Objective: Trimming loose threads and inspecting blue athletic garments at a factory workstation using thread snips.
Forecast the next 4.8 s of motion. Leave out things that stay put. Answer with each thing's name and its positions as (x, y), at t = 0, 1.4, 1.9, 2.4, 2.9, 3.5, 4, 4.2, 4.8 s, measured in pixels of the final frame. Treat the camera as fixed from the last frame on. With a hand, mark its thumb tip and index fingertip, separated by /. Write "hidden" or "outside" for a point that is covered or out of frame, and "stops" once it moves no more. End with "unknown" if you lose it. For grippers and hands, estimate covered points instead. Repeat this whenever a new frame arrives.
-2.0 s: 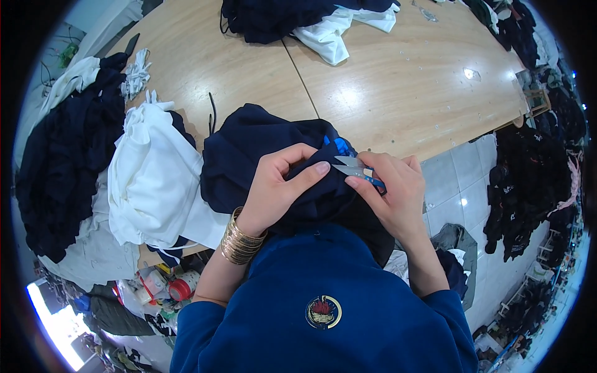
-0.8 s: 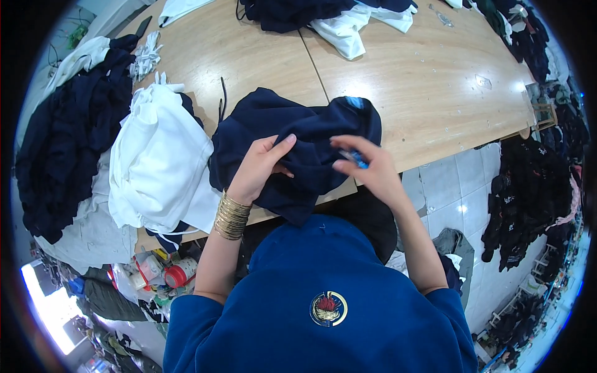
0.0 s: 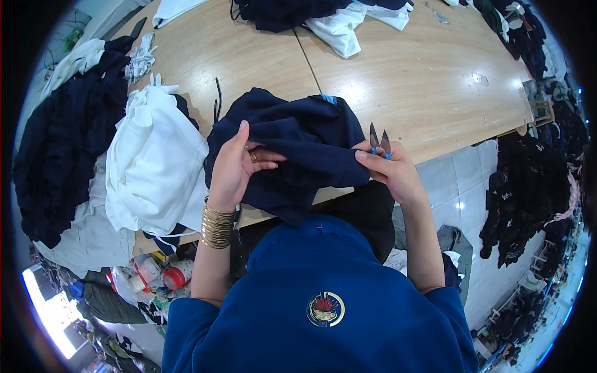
navy athletic shorts with blue stripe: (289, 154) (317, 142) (317, 142) (329, 139) (391, 76) (367, 19) (383, 24) (399, 41) (352, 151)
blue-handled thread snips: (380, 145) (471, 146) (371, 142) (355, 142) (534, 33) hidden hidden hidden (447, 91)
left hand: (239, 120)/(265, 130) (238, 159)/(234, 140) (252, 174)/(248, 168) (299, 156)/(301, 119) (333, 3)/(345, 13) unknown
right hand: (358, 154)/(349, 153) (454, 136)/(452, 132) (345, 142)/(342, 135) (337, 151)/(335, 132) (506, 46)/(488, 14) unknown

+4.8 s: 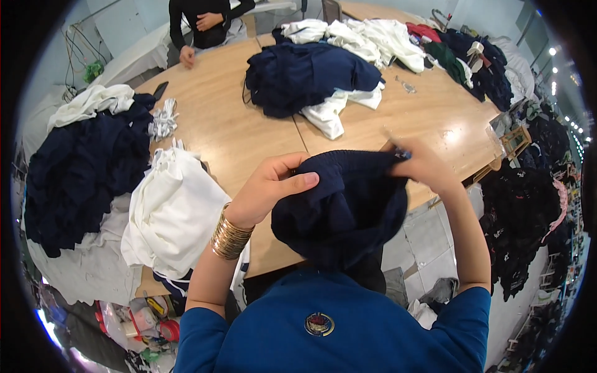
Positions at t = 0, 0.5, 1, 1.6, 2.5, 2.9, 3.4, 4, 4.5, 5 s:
navy athletic shorts with blue stripe: (338, 205) (319, 225) (318, 227) (322, 223) (326, 209) (331, 214) (337, 228) (342, 196) (338, 198) (338, 202)
blue-handled thread snips: (398, 151) (358, 207) (349, 209) (375, 191) (441, 171) (438, 168) (363, 188) (437, 163) (449, 166) (448, 165)
left hand: (316, 179)/(324, 172) (317, 203)/(324, 195) (317, 205)/(325, 195) (303, 216)/(302, 211) (220, 180)/(230, 175) (222, 184)/(231, 178) (335, 206)/(335, 177) (230, 150)/(243, 147) (221, 161)/(235, 157) (212, 163)/(224, 160)
right hand: (392, 169)/(386, 147) (351, 216)/(359, 201) (342, 218)/(354, 205) (363, 198)/(363, 187) (430, 191)/(428, 175) (427, 184)/(428, 170) (366, 197)/(367, 198) (427, 180)/(423, 169) (438, 182)/(438, 170) (434, 184)/(431, 167)

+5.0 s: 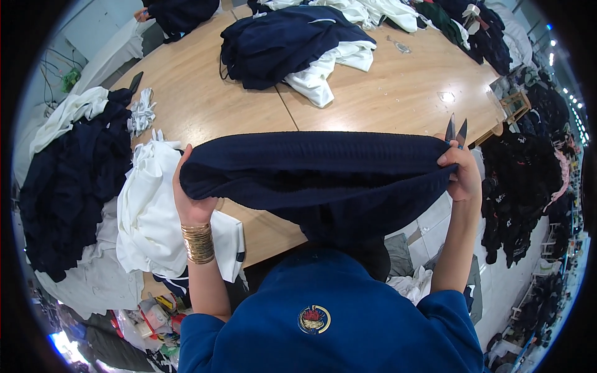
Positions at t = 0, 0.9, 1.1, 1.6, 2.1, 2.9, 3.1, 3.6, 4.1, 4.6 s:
navy athletic shorts with blue stripe: (331, 182) (311, 176) (314, 179) (320, 184) (330, 115) (294, 154) (294, 154) (293, 146) (300, 135) (296, 145)
blue-handled thread snips: (455, 135) (417, 136) (425, 137) (439, 137) (463, 29) (378, 202) (361, 206) (382, 154) (394, 116) (366, 151)
left hand: (187, 154)/(199, 149) (196, 129)/(215, 120) (193, 133)/(211, 116) (187, 141)/(204, 118) (187, 58)/(190, 44) (241, 231)/(232, 195) (259, 226)/(257, 190) (261, 172)/(259, 166) (251, 120)/(248, 115) (266, 176)/(261, 166)
right hand: (440, 157)/(436, 137) (410, 156)/(401, 152) (415, 161)/(411, 152) (427, 165)/(420, 145) (461, 35)/(455, 24) (370, 208)/(372, 187) (359, 211)/(357, 189) (375, 157)/(375, 148) (381, 111)/(387, 108) (359, 153)/(366, 149)

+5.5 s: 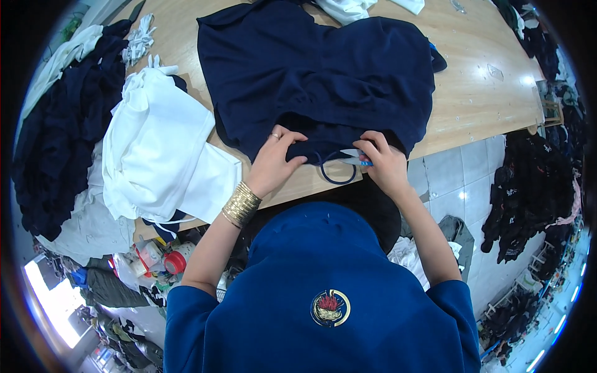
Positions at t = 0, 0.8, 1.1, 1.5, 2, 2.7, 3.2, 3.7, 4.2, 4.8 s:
navy athletic shorts with blue stripe: (319, 86) (317, 94) (329, 91) (314, 94) (304, 109) (325, 124) (320, 109) (335, 124) (325, 123) (324, 122)
blue-handled thread snips: (357, 158) (359, 156) (323, 137) (345, 123) (351, 146) (400, 103) (432, 116) (453, 106) (371, 139) (376, 146)
left hand: (301, 158)/(304, 138) (255, 147)/(252, 128) (271, 134)/(274, 130) (263, 128)/(272, 100) (246, 128)/(264, 111) (338, 130)/(343, 108) (216, 79)/(229, 62) (238, 106)/(253, 89) (311, 135)/(314, 117) (334, 128)/(325, 124)
right hand: (363, 156)/(360, 146) (359, 156)/(349, 144) (321, 142)/(312, 115) (321, 138)/(319, 111) (336, 150)/(338, 132) (363, 126)/(362, 110) (409, 127)/(404, 109) (437, 104)/(424, 100) (370, 140)/(372, 128) (370, 147)/(375, 145)

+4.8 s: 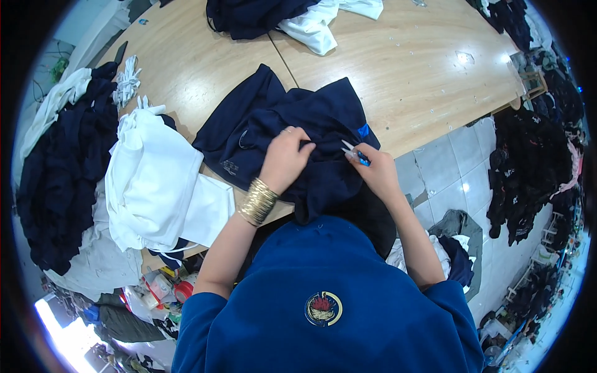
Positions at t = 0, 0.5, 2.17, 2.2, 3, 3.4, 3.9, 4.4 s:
navy athletic shorts with blue stripe: (303, 140) (294, 138) (287, 140) (287, 140) (289, 139) (285, 141) (288, 144) (293, 141)
blue-handled thread snips: (356, 154) (333, 140) (353, 132) (353, 132) (349, 132) (313, 143) (395, 149) (360, 151)
left hand: (313, 143)/(304, 142) (263, 114)/(267, 118) (298, 146)/(295, 137) (294, 144)/(290, 135) (292, 137)/(288, 135) (276, 134)/(283, 138) (253, 237)/(253, 235) (319, 153)/(325, 124)
right hand: (350, 156)/(356, 153) (320, 146)/(328, 138) (339, 139)/(345, 134) (339, 139)/(345, 134) (336, 137)/(345, 135) (305, 150)/(315, 132) (379, 142)/(380, 140) (337, 149)/(345, 144)

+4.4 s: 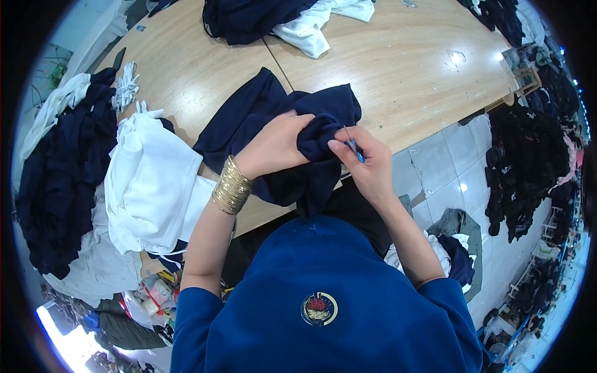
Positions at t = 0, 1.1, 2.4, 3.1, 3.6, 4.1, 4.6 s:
navy athletic shorts with blue stripe: (289, 140) (337, 151) (315, 166) (312, 169) (308, 185) (320, 185) (348, 168)
blue-handled thread snips: (354, 147) (387, 93) (384, 92) (364, 113) (315, 136) (399, 130) (470, 145)
left hand: (314, 151)/(319, 123) (337, 179)/(330, 121) (295, 178)/(305, 144) (259, 145)/(300, 136) (253, 154)/(297, 149) (279, 148)/(299, 130) (323, 155)/(324, 126)
right hand: (332, 146)/(339, 141) (356, 111)/(351, 101) (360, 92)/(356, 96) (342, 110)/(356, 118) (307, 147)/(310, 155) (357, 160)/(350, 140) (448, 133)/(452, 123)

